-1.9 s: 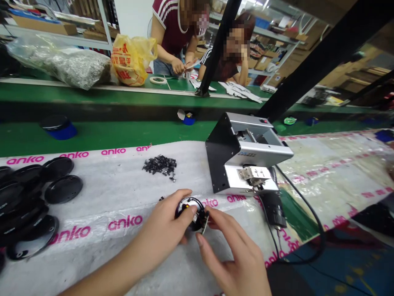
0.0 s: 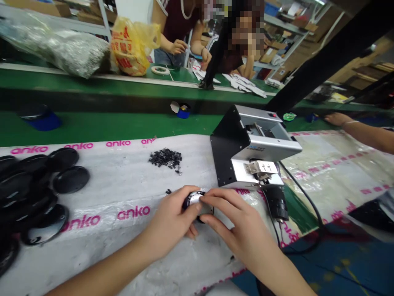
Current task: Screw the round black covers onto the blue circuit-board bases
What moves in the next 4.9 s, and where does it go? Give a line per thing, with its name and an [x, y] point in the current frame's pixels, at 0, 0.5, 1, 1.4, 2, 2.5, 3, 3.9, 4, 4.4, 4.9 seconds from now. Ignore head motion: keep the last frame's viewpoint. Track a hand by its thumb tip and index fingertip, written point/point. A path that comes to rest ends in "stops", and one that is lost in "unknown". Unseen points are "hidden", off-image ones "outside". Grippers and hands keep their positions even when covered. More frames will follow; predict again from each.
blue circuit-board base: [197, 206] [198, 207] [199, 209] [201, 211] [199, 212] [195, 211] [186, 207] [186, 209] stops
round black cover: [71, 179] [54, 186] [181, 220] [236, 218] [219, 217] [209, 215] [200, 213] stops
left hand: [204, 202]/[205, 193] [205, 203]/[205, 196] [201, 200]/[200, 199] [207, 206]/[198, 203] [204, 207]/[191, 202] [203, 208]/[192, 201] [191, 210]/[193, 200] stops
right hand: [210, 211]/[203, 201] [58, 195]/[66, 178] [190, 233]/[157, 203] [233, 226]/[225, 192] [212, 232]/[213, 199] [210, 233]/[203, 198] [205, 234]/[190, 196] [203, 230]/[188, 198] [202, 230]/[188, 197] [204, 228]/[193, 199] [207, 227]/[194, 198]

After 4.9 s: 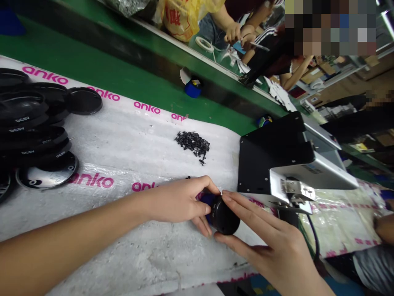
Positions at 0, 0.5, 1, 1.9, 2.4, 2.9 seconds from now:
blue circuit-board base: [208, 206] [208, 205] [215, 207] [218, 204] stops
round black cover: [226, 215] [225, 214] [225, 214] [228, 211] [230, 210] [233, 210]
left hand: [214, 209]/[220, 199] [210, 209]/[218, 201] [236, 214]/[224, 198] unknown
right hand: [226, 229]/[225, 196] [226, 228]/[223, 197] [349, 221]/[359, 205] unknown

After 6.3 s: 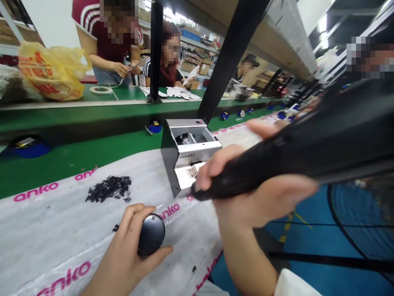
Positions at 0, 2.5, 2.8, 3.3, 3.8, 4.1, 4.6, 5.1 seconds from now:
blue circuit-board base: [144, 238] hidden outside outside hidden hidden hidden hidden
black electric screwdriver: [295, 152] hidden hidden [221, 182] [224, 191] stops
blue circuit-board base: [31, 147] [31, 147] [31, 147] outside [164, 240] [160, 244] [159, 247] [158, 242]
left hand: [162, 239]/[158, 211] [50, 212]/[56, 190] outside outside [158, 248]/[160, 219] [123, 214]/[136, 209] [124, 211]/[129, 212] [118, 230]/[124, 225]

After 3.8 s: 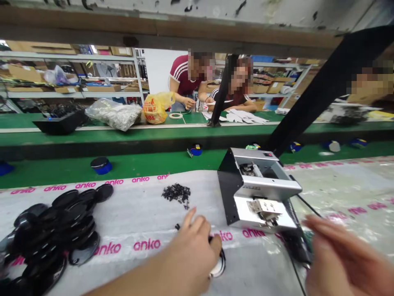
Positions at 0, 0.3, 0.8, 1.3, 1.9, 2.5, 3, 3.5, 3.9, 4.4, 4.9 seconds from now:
blue circuit-board base: [215, 260] [213, 260] [214, 262] [217, 260] [209, 256] [207, 251] [208, 251] [206, 248] stops
small black plastic piece: hidden hidden hidden [185, 228] [177, 225] [177, 223] [179, 225] [183, 217] hidden hidden hidden
left hand: [211, 264]/[214, 237] [187, 217]/[195, 218] [186, 215]/[188, 218] [185, 227]/[187, 226] [180, 217]/[181, 227] [180, 214]/[179, 227] [181, 216]/[179, 230] [184, 213]/[185, 224] [192, 229]/[196, 228] [209, 265]/[210, 228] [204, 239]/[203, 226]

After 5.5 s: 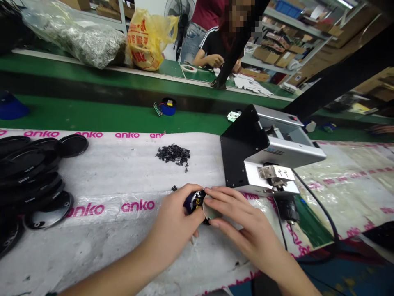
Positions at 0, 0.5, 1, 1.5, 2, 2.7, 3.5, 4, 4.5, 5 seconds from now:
round black cover: hidden hidden hidden hidden hidden hidden [46, 203] [249, 230] [263, 221] [233, 217]
left hand: [205, 206]/[209, 194] [202, 193]/[207, 192] [203, 210]/[208, 189] [207, 214]/[206, 188] [207, 204]/[208, 189] [213, 211]/[214, 200] unknown
right hand: [214, 218]/[204, 200] [217, 219]/[211, 200] [210, 217]/[201, 199] [215, 220]/[196, 206] [215, 217]/[205, 199] [212, 221]/[201, 204] [82, 201]/[65, 187] [240, 239]/[238, 209] [255, 238]/[261, 202] [227, 234]/[237, 205]

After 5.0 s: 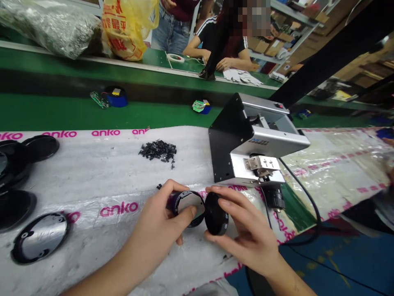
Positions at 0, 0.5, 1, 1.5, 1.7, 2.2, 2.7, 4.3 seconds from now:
black electric screwdriver: [273, 197] [273, 197] [273, 197] [273, 197] [273, 197] [273, 197] [366, 168] hidden
blue circuit-board base: [188, 208] [172, 204] [174, 204] [176, 207] [172, 209] [179, 205] [188, 200] [183, 199]
round black cover: [216, 214] [189, 210] [187, 210] [188, 209] [185, 209] [189, 209] [198, 205] [197, 207]
left hand: [197, 205]/[190, 198] [181, 206]/[188, 195] [178, 207]/[189, 191] [177, 214]/[191, 188] [181, 229]/[193, 190] [204, 206]/[195, 194] [211, 202]/[198, 192] [204, 207]/[202, 200]
right hand: [211, 231]/[218, 201] [195, 225]/[182, 192] [195, 225]/[179, 197] [197, 223]/[179, 194] [196, 225]/[178, 193] [291, 184]/[285, 170] [379, 171]/[323, 150] unknown

